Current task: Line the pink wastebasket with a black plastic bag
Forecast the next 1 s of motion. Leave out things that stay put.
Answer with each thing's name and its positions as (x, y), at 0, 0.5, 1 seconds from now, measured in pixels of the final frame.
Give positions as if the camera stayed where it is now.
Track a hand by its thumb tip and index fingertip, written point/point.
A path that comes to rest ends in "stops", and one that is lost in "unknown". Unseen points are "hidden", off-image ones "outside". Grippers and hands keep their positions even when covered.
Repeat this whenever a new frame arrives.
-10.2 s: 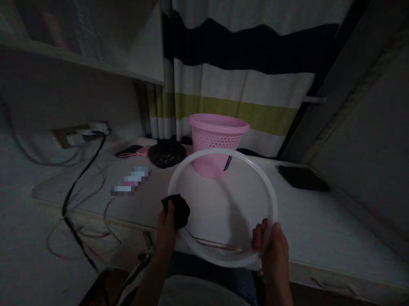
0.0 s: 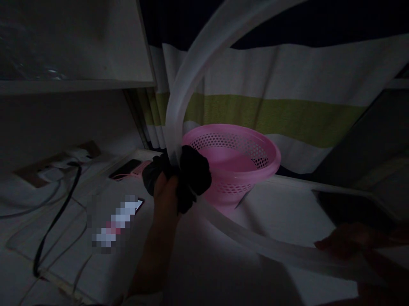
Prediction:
white plastic ring: (288, 136) (309, 218) (255, 64)
small black cloth: (185, 176) (194, 181) (167, 167)
left hand: (183, 171)/(182, 157) (189, 172)/(189, 162) (177, 171)/(173, 164)

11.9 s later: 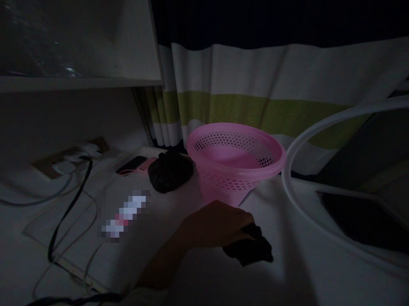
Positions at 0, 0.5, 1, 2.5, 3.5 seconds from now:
white plastic ring: hidden hidden (301, 198) (290, 214) (290, 214)
small black cloth: (249, 246) (248, 242) (231, 246) (235, 237) (235, 237)
left hand: (252, 242)/(246, 231) (253, 243)/(247, 231) (236, 240)/(244, 235) (252, 221)/(266, 211) (254, 218)/(261, 210)

